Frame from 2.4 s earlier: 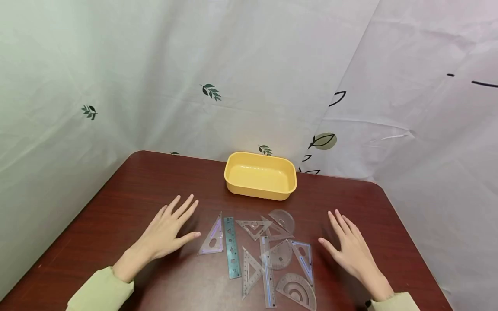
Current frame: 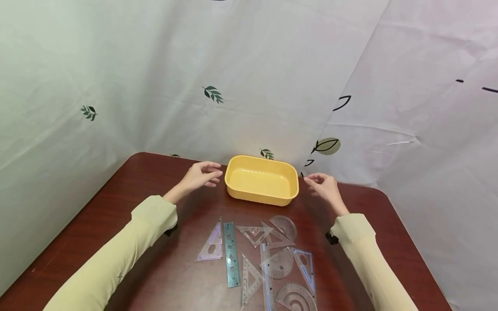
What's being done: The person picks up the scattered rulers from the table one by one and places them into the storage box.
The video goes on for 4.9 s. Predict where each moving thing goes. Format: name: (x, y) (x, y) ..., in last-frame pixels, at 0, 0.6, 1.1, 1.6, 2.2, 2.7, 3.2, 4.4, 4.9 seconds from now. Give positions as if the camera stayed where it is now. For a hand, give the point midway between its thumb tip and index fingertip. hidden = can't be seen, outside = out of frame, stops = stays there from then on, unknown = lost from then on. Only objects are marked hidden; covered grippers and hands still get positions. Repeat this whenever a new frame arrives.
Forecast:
yellow plastic storage box: (261, 181) (261, 181) (262, 181) (263, 182) (263, 185) (263, 189) stops
left hand: (216, 170) (222, 169) (223, 170) (224, 172) (224, 175) (222, 178) stops
right hand: (304, 179) (298, 176) (294, 178) (295, 179) (295, 184) (295, 186) (296, 188) (298, 189) (300, 201)

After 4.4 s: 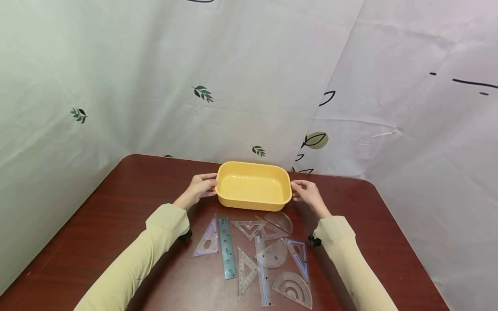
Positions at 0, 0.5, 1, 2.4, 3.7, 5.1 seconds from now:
small clear protractor: (279, 222) (279, 222) (279, 222) (280, 221) (298, 210) (260, 192)
right hand: (290, 183) (291, 195) (287, 212) (282, 222) (298, 206) (261, 189)

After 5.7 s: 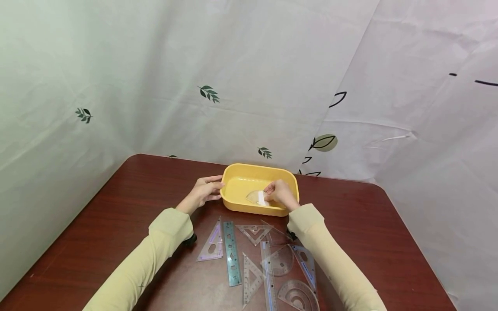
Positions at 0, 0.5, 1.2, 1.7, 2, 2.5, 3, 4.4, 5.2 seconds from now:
right hand: (262, 199) (261, 199) (260, 199) (263, 186) (267, 185) (267, 202) (268, 227) (261, 258) (263, 250)

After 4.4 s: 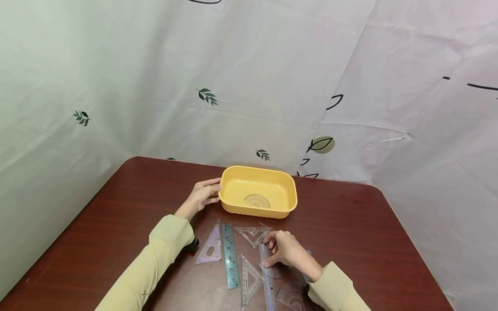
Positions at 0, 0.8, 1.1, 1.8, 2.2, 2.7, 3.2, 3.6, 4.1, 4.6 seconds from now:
clear straight ruler with blue stripe: (267, 280) (266, 277) (269, 274) (274, 246) (270, 223) (261, 203) (255, 192) (251, 190) (250, 198) (251, 202)
right hand: (260, 260) (262, 252) (261, 244) (266, 217) (266, 198) (265, 183) (266, 180) (263, 182) (262, 194) (262, 199)

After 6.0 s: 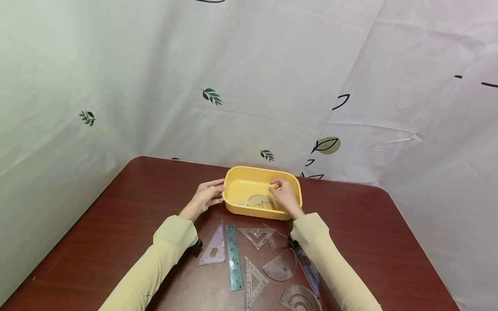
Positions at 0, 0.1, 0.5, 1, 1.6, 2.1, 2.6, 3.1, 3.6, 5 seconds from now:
right hand: (267, 188) (267, 185) (268, 185) (262, 202) (256, 228) (252, 238) (252, 241) (253, 243) (253, 243) (262, 226)

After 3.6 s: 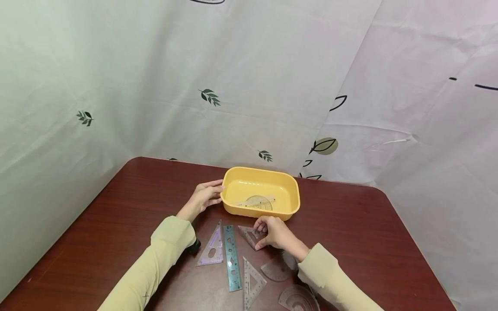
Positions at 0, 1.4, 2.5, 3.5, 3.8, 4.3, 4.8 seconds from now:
clear triangular set square: (254, 235) (258, 230) (257, 197) (259, 202) stops
right hand: (252, 243) (261, 226) (264, 196) (262, 207) (262, 207) (261, 200) (251, 198)

